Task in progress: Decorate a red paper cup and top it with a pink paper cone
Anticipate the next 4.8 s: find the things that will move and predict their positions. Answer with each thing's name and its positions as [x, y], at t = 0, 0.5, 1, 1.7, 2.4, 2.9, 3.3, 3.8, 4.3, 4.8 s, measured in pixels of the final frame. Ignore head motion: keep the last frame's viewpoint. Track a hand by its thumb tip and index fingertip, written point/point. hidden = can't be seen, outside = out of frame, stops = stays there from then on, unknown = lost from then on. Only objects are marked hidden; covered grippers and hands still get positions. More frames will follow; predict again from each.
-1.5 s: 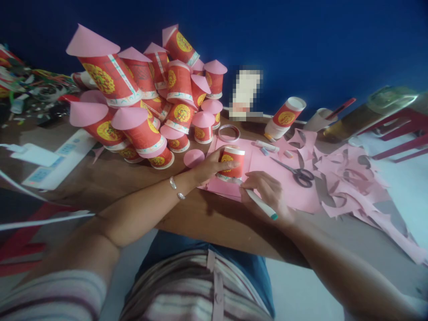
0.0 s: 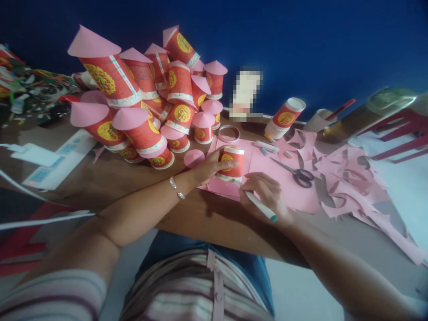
left hand: [240, 163]/[238, 152] [240, 164]/[238, 152] [241, 164]/[239, 151] [241, 165]/[239, 151] [242, 164]/[239, 151] [235, 160]/[237, 153] [233, 159]/[235, 152] [234, 159]/[236, 150] [232, 155]/[235, 150] [236, 158]/[237, 152]

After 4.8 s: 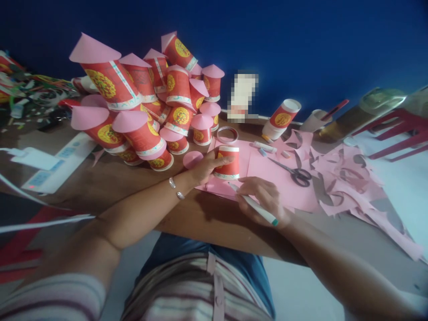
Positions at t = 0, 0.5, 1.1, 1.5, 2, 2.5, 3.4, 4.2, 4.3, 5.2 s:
red paper cup with gold emblem: [227, 162] [227, 163] [228, 164] [229, 163] [229, 161] [229, 160] [230, 162] [230, 163] [230, 163] [234, 174]
white marker with green end: [258, 208] [257, 207] [258, 207] [259, 207] [256, 208] [258, 206] [259, 205] [256, 205] [257, 205] [280, 156]
left hand: [235, 158]/[236, 153] [235, 158]/[234, 154] [236, 159]/[236, 152] [233, 157]/[234, 151] [230, 154]/[236, 151] [227, 152]/[231, 151] [230, 155]/[234, 153] [232, 155]/[236, 152] [233, 155]/[235, 153] [240, 189]/[247, 162]
right hand: [238, 195]/[238, 197] [240, 191]/[239, 195] [240, 189]/[239, 194] [240, 191]/[239, 195] [237, 194]/[236, 198] [239, 190]/[239, 195] [242, 188]/[241, 193] [239, 189]/[238, 194] [240, 189]/[238, 194] [270, 148]/[262, 145]

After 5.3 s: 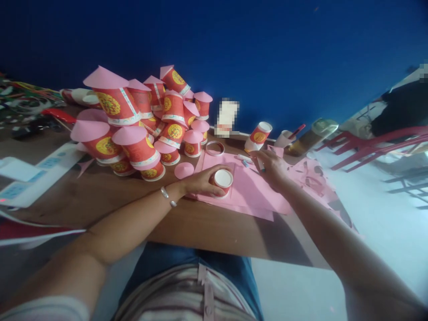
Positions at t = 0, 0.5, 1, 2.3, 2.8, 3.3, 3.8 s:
white marker with green end: [260, 163] [246, 163] [230, 168] [236, 166] stops
teal marker cap: [245, 163] [230, 165] [218, 166] [222, 165] [226, 164] stops
left hand: [225, 196]/[232, 172] [222, 163]/[223, 164] [223, 166]/[220, 167] [222, 168]/[221, 162] [218, 166]/[218, 164] stops
right hand: [254, 158]/[249, 155] [243, 164]/[239, 161] [223, 170]/[218, 164] [239, 169]/[240, 167] [263, 161]/[262, 164] [267, 157]/[266, 156] [267, 161]/[266, 160]

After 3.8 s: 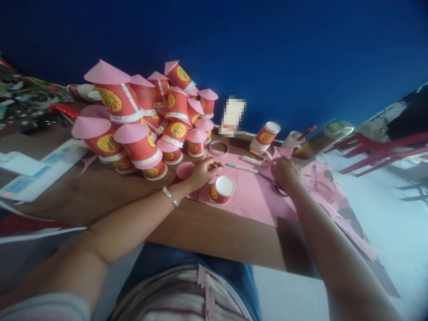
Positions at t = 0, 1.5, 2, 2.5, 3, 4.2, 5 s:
red paper cup with gold emblem: [222, 190] [222, 190] [222, 190] [220, 169] [215, 166] [218, 169] [217, 169]
white marker with orange end: [273, 162] [262, 160] [262, 162] [267, 166] [255, 193] [247, 205] [247, 203]
left hand: [222, 168]/[223, 167] [227, 172]/[224, 169] [218, 181]/[229, 169] [217, 164]/[222, 160] [215, 158]/[221, 158] [219, 163]/[223, 163] [219, 163]/[224, 162]
right hand: [273, 163]/[272, 162] [263, 155]/[258, 156] [261, 159]/[255, 163] [262, 159]/[260, 165] [238, 186]/[240, 189] [230, 194]/[231, 198] [229, 193]/[230, 196]

